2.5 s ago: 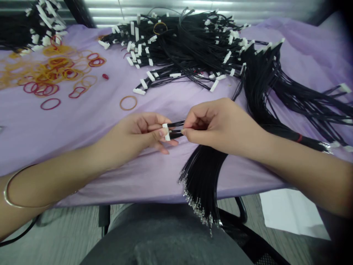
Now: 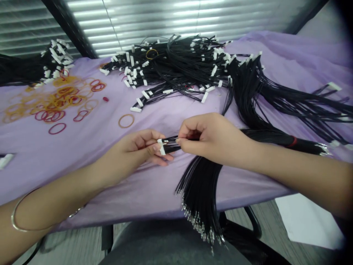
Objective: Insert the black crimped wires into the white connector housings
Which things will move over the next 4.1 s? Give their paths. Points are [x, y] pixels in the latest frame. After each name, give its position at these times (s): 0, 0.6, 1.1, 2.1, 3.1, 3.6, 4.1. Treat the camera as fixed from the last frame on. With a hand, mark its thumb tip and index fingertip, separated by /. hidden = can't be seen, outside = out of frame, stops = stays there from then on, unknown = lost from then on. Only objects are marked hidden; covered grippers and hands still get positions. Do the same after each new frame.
small bunch of black crimped wires: [176, 141] [175, 144] [173, 148] [173, 146] [168, 148] [168, 148] hidden
left hand: [168, 146]/[169, 146] [170, 147]/[170, 147] [169, 149]/[171, 148] [169, 150]/[171, 149] [169, 152]/[169, 152] [166, 152]/[173, 143] [169, 156]/[172, 140]
right hand: [181, 144]/[183, 147] [179, 145]/[181, 149] [182, 149]/[183, 152] [177, 147]/[180, 150] [174, 147]/[174, 152] [174, 145]/[175, 147] [191, 178]/[196, 182]

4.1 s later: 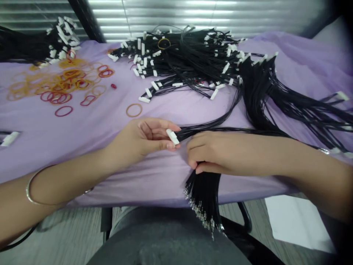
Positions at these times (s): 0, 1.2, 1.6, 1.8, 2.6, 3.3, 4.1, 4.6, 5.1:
small bunch of black crimped wires: [192, 174] [182, 142] [183, 142] [183, 143] [182, 143] [180, 143] [182, 142] [179, 143] [178, 142]
left hand: [178, 146]/[182, 131] [178, 140]/[177, 144] [177, 141]/[178, 145] [177, 140]/[179, 145] [178, 142]/[178, 144] [176, 141]/[178, 144] [179, 142]/[178, 144] [179, 141]/[177, 142] [177, 141]/[179, 133]
right hand: [196, 170]/[201, 174] [188, 144]/[192, 151] [188, 144]/[194, 152] [189, 145]/[195, 152] [190, 145]/[193, 151] [186, 144]/[188, 151] [187, 143]/[192, 149] [185, 144]/[189, 151] [184, 142]/[186, 151]

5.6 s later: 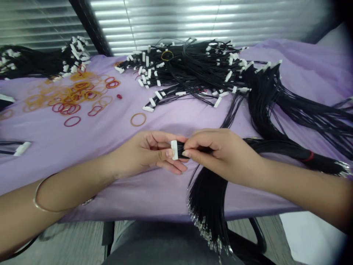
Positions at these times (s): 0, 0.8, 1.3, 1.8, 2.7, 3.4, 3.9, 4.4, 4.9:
white connector housing with black wires: [174, 150] [171, 144] [173, 147] [172, 148] [173, 149] stops
small bunch of black crimped wires: hidden hidden [193, 164] [194, 142] [190, 147] [186, 148] stops
left hand: [182, 157]/[191, 143] [173, 146]/[185, 137] [175, 149]/[187, 140] [182, 146]/[183, 149] [181, 149]/[182, 151] [182, 150]/[181, 151] stops
right hand: [186, 154]/[190, 163] [204, 186]/[205, 184] [201, 161]/[198, 163] [202, 148]/[209, 152] [197, 151]/[204, 156] [192, 152]/[196, 157] [194, 154]/[194, 159] [194, 154]/[196, 160] [194, 151]/[194, 157]

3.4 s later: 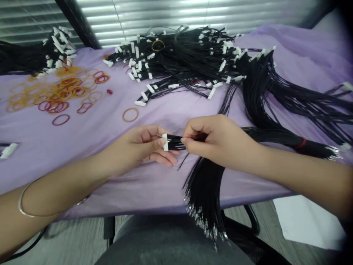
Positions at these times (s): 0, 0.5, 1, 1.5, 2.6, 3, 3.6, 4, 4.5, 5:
white connector housing with black wires: [165, 142] [164, 143] [165, 144] [165, 143] [167, 143] [164, 137] [164, 135] [163, 134] [163, 139] [165, 141]
small bunch of black crimped wires: hidden hidden hidden hidden hidden hidden [183, 169] [174, 154] [179, 136] [177, 137]
left hand: [174, 142]/[174, 143] [174, 142]/[174, 143] [174, 144]/[174, 144] [175, 144]/[173, 145] [176, 145]/[174, 146] [173, 138]/[173, 140] [171, 133]/[167, 136] [171, 134]/[167, 136] [173, 140]/[171, 139] [174, 141]/[172, 142]
right hand: [185, 144]/[189, 149] [187, 145]/[188, 150] [188, 146]/[189, 151] [187, 143]/[187, 149] [178, 144]/[183, 151] [187, 145]/[187, 145] [189, 162]/[193, 164] [182, 154]/[180, 159] [184, 139]/[190, 146] [184, 140]/[186, 147]

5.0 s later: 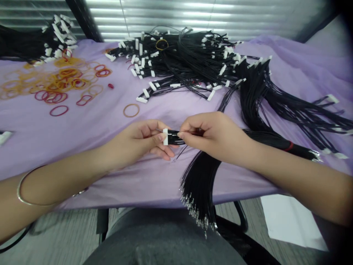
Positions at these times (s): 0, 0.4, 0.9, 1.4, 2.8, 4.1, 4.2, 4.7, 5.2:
small bunch of black crimped wires: [176, 135] [175, 137] [176, 138] [174, 140] hidden [176, 131] [177, 130] [183, 125] [177, 132]
right hand: [183, 137]/[184, 145] [179, 138]/[181, 144] [178, 137]/[178, 143] [178, 139]/[179, 145] [176, 156]/[177, 150] [181, 132]/[180, 136] [183, 132]/[181, 137] [195, 124]/[195, 131] [181, 135]/[183, 141]

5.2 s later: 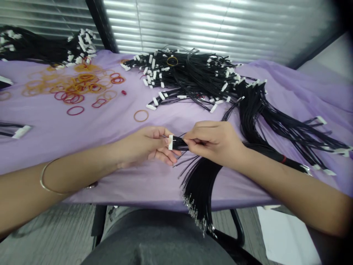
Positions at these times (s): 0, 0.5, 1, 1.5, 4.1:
white connector housing with black wires: [171, 143] [171, 142] [171, 143] [178, 140] hidden
left hand: [178, 143]/[176, 143] [179, 142]/[177, 143] [177, 143]/[175, 144] [187, 140]/[181, 140] [187, 154]/[193, 141]
right hand: [186, 141]/[188, 146] [187, 140]/[189, 146] [183, 141]/[183, 146] [191, 146]/[184, 129] [181, 95]/[185, 91]

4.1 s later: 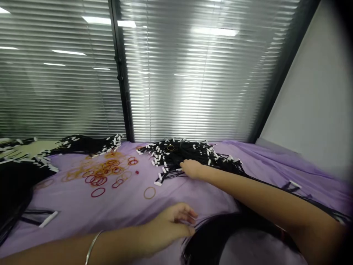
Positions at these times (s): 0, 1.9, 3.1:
left hand: [194, 233]/[196, 219] [176, 210]/[175, 208] [176, 218]/[169, 215]
right hand: [181, 171]/[184, 168] [198, 245]/[199, 251] [196, 231]/[190, 235]

